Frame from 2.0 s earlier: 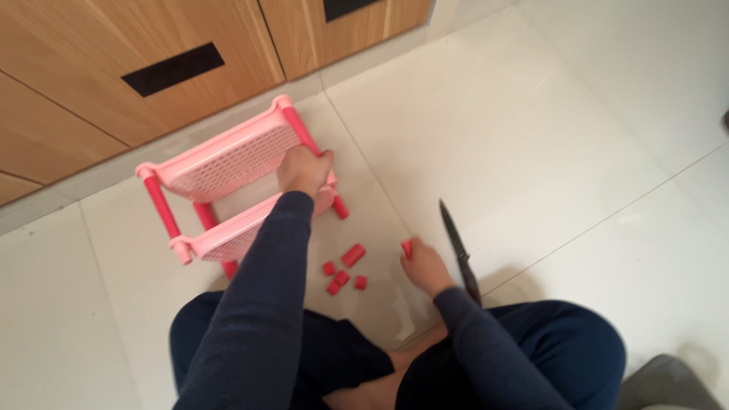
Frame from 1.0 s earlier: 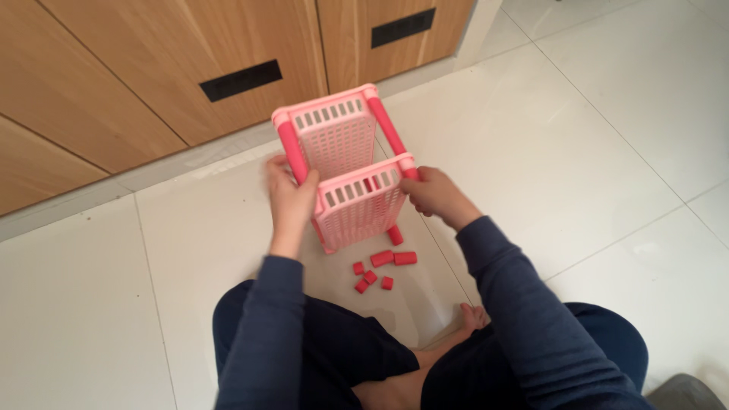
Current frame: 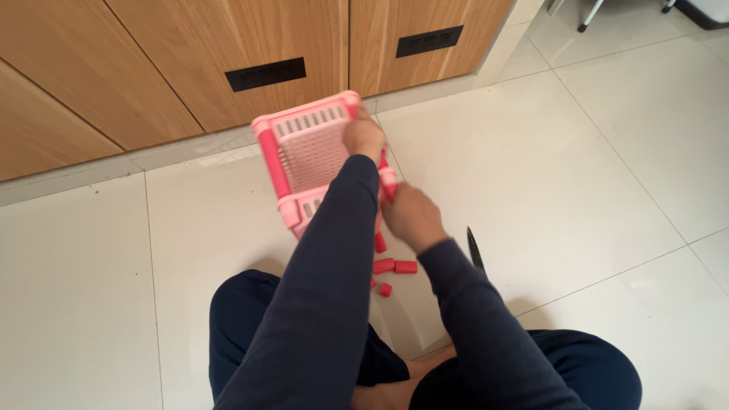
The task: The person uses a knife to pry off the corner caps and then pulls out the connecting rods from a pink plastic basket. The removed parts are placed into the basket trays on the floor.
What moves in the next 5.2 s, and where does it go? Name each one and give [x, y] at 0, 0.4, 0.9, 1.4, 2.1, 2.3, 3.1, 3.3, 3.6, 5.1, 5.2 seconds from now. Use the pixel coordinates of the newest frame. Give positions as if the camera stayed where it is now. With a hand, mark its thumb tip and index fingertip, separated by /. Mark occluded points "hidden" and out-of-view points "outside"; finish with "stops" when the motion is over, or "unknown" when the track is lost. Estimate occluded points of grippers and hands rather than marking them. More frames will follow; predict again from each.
pink perforated tray: [310, 148] [310, 147] [312, 143] [324, 146] [253, 140] [258, 136] [297, 164] [293, 165] [296, 177] [286, 188] [293, 191]
pink perforated tray: [317, 214] [319, 213] [313, 207] [322, 207] [318, 208] [324, 209] [321, 220] [315, 223] [293, 241] [279, 265] [277, 266]
long red rod: [377, 154] [378, 155] [367, 133] [376, 140] [311, 120] [312, 117] [239, 193] [232, 193] [223, 193] [205, 213] [210, 207]
long red rod: [275, 163] [271, 162] [269, 155] [280, 152] [223, 175] [225, 175] [257, 212] [251, 212] [250, 215] [238, 224] [241, 221]
long red rod: hidden hidden hidden hidden hidden hidden [366, 149] [362, 152] [366, 186] [358, 219] [358, 230]
red foot cap: [390, 191] [388, 201] [385, 195] [387, 200] [415, 246] [419, 268] [418, 280] [418, 280] hidden hidden hidden
red foot cap: [379, 241] [369, 246] [369, 246] [372, 252] [353, 220] [374, 220] [390, 195] [382, 198] [368, 250] [411, 219] [411, 219]
left hand: [358, 102]/[374, 134] [360, 103]/[377, 127] [391, 159]/[370, 168] [396, 162]/[374, 170] [345, 151]/[328, 165] [347, 147]/[328, 165] [248, 221]/[255, 225] [238, 218]/[218, 208] [358, 180]/[354, 196] [355, 188]/[367, 213] [358, 202]/[369, 218]
right hand: [382, 204]/[395, 203] [381, 210]/[396, 210] [377, 203]/[390, 204] [379, 209]/[395, 208] [406, 256]/[415, 260] [411, 273]/[425, 274] [389, 196]/[400, 200] [377, 204]/[383, 210] [361, 243]/[363, 251] [375, 224]/[370, 220] [372, 218]/[369, 219]

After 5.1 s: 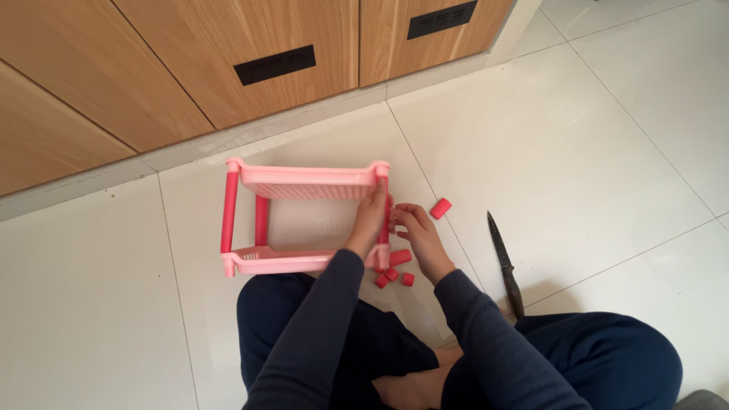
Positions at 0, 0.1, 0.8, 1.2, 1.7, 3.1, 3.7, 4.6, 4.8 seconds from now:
pink perforated tray: [308, 182] [316, 185] [327, 187] [326, 185] [342, 173] [330, 195] [311, 240] [307, 279] [313, 295]
pink perforated tray: [305, 261] [304, 262] [303, 255] [302, 250] [314, 242] [422, 230] [405, 228] [421, 278] [433, 289]
long red rod: [229, 212] [234, 206] [244, 186] [244, 183] [262, 172] [394, 155] [363, 168] [368, 356] [376, 391]
long red rod: [262, 221] [265, 219] [268, 214] [268, 210] [281, 200] [341, 241] [347, 285] hidden hidden
long red rod: hidden hidden [378, 241] [378, 235] [389, 228] [337, 285] [346, 282] [365, 278] [376, 295]
long red rod: [383, 211] [384, 222] [391, 216] [391, 211] [404, 206] [372, 223] [355, 190] [365, 201] [377, 219]
left hand: [378, 179]/[391, 204] [383, 194]/[394, 210] [386, 258]/[372, 256] [390, 250]/[371, 247] [397, 253]/[379, 248] [313, 173]/[314, 200] [368, 191]/[340, 139] [358, 365]/[351, 350] [367, 396]/[351, 378]
right hand: [401, 215]/[395, 211] [398, 210]/[393, 210] [383, 194]/[381, 210] [381, 189]/[379, 206] [397, 175]/[396, 190] [316, 244]/[335, 236] [311, 295]/[319, 272] [408, 382]/[400, 345] [417, 406]/[406, 374]

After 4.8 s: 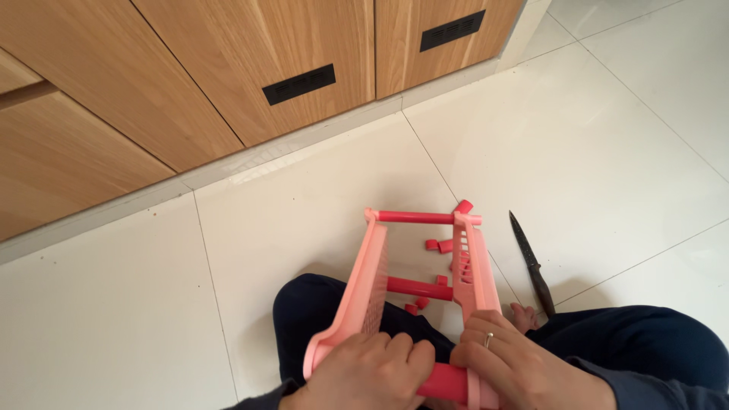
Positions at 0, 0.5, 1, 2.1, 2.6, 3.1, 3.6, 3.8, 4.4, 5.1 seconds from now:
pink perforated tray: [360, 290] [368, 293] [348, 323] [339, 236] [320, 188] [337, 218] [308, 209] [285, 196] [299, 203] [323, 209]
pink perforated tray: [475, 279] [482, 282] [510, 329] [427, 188] [419, 195] [437, 211] [458, 205] [466, 183] [437, 182] [411, 185]
long red rod: [427, 379] [432, 386] hidden [367, 129] [379, 202] [394, 259] [364, 263] [345, 254] [357, 259] [366, 275]
long red rod: hidden hidden hidden hidden [366, 130] [383, 165] [367, 144] [321, 123] [359, 156] [388, 174]
long red rod: [419, 288] [429, 289] [424, 338] [384, 247] [383, 234] [381, 218] [386, 197] [361, 175] [340, 211] [374, 224]
long red rod: [416, 216] [422, 218] [428, 252] [399, 290] [367, 270] [396, 284] hidden hidden hidden [361, 290]
left hand: [417, 387]/[402, 369] [421, 388]/[404, 373] [415, 400]/[403, 368] [395, 128]/[385, 116] [411, 214]/[400, 194] [420, 272]/[390, 257] [391, 291]/[364, 274] [355, 252]/[335, 236] [380, 275]/[346, 261] [367, 248]/[362, 244]
right hand: [470, 391]/[457, 359] [482, 391]/[467, 362] [515, 323]/[509, 296] [447, 270]/[433, 266] [434, 230]/[433, 189] [425, 276]/[421, 250] [503, 249]/[496, 229] [498, 234]/[495, 227] [417, 223]/[426, 217] [375, 269]/[359, 268]

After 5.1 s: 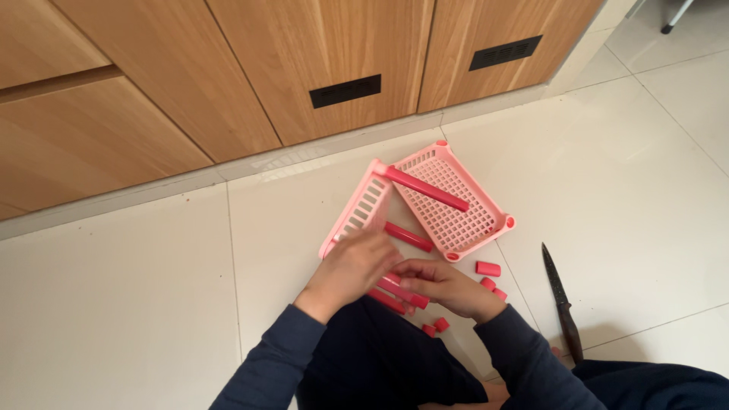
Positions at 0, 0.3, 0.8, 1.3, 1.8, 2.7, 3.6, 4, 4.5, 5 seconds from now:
pink perforated tray: [359, 216] [366, 215] [368, 226] [306, 208] [323, 218] [295, 242] [335, 259] [298, 226] [300, 221] [317, 245]
long red rod: [393, 287] [365, 277] [352, 279] [356, 342] [476, 230] [467, 237] stops
long red rod: [427, 189] [426, 197] [434, 218] [361, 181] [378, 193] [366, 270] [419, 301] [450, 330] [468, 230] [453, 222]
long red rod: [408, 237] [405, 242] [412, 255] [359, 220] [376, 233] [380, 243] [367, 246] [361, 248] [390, 212] [405, 233]
long red rod: [387, 301] [370, 293] [346, 282] [325, 273] [321, 274] hidden hidden [297, 276] [347, 264] [378, 268]
left hand: [398, 260]/[393, 256] [379, 214]/[348, 198] [379, 228]/[359, 213] [325, 200]/[306, 188] [329, 210]/[311, 200] [375, 196]/[355, 201] [403, 231]/[384, 249] [333, 172]/[321, 189] [293, 186]/[274, 207] [255, 244]/[260, 247]
right hand: [403, 282]/[386, 278] [369, 291]/[362, 297] [337, 283]/[348, 296] [356, 349]/[364, 333] [465, 228]/[468, 220] [358, 257]/[348, 264] [413, 234]/[404, 268] [440, 255]/[433, 292] [481, 213]/[477, 211] [407, 219]/[396, 232]

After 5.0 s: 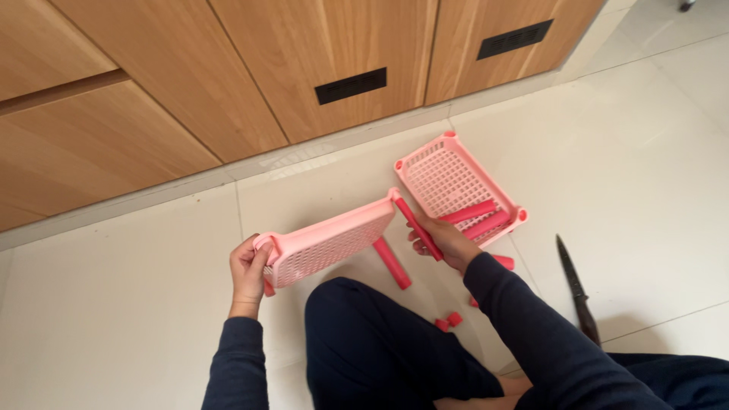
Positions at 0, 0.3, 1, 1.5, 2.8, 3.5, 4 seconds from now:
pink perforated tray: [330, 241] [329, 236] [348, 239] [356, 250] [357, 260] [409, 220] [366, 191]
long red rod: [418, 228] [408, 236] [427, 261] [440, 267] [441, 282] [405, 287] [373, 290]
long red rod: [392, 263] [402, 256] hidden hidden hidden [482, 227] [393, 148]
left hand: [268, 242]/[274, 245] [256, 244]/[256, 234] [410, 203]/[401, 212] [420, 210]/[419, 219] [428, 227]/[422, 241] [406, 199]/[389, 227] [309, 164]/[327, 180]
right hand: [420, 213]/[409, 227] [409, 225]/[400, 234] [423, 216]/[408, 230] [434, 213]/[424, 242] [441, 224]/[432, 259] [383, 262]/[375, 263] [364, 290]/[375, 300]

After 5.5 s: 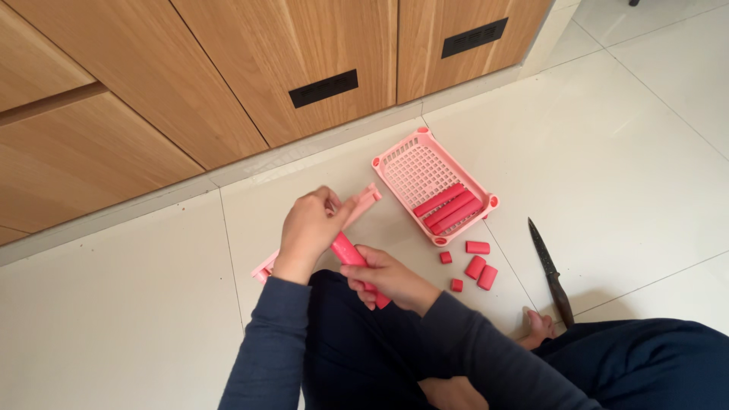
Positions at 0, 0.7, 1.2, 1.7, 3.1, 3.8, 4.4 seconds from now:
pink perforated tray: [325, 231] [353, 218] [306, 180] [331, 208] [341, 221] [342, 218] [363, 229]
pink perforated tray: [433, 186] [433, 186] [433, 186] [433, 186] [466, 171] [465, 164] [465, 164]
long red rod: [360, 271] [351, 252] [448, 246] [463, 224] [431, 176] [437, 176] [474, 172]
left hand: [356, 201]/[336, 208] [322, 205]/[324, 205] [304, 202]/[291, 209] [325, 263]/[320, 254] [378, 236]/[386, 233] [376, 242]/[387, 234] [397, 253]/[404, 251]
right hand: [346, 270]/[348, 270] [349, 258]/[362, 268] [455, 240]/[436, 240] [466, 224]/[460, 225] [522, 164]/[522, 155] [439, 184]/[436, 176] [489, 226]/[486, 220]

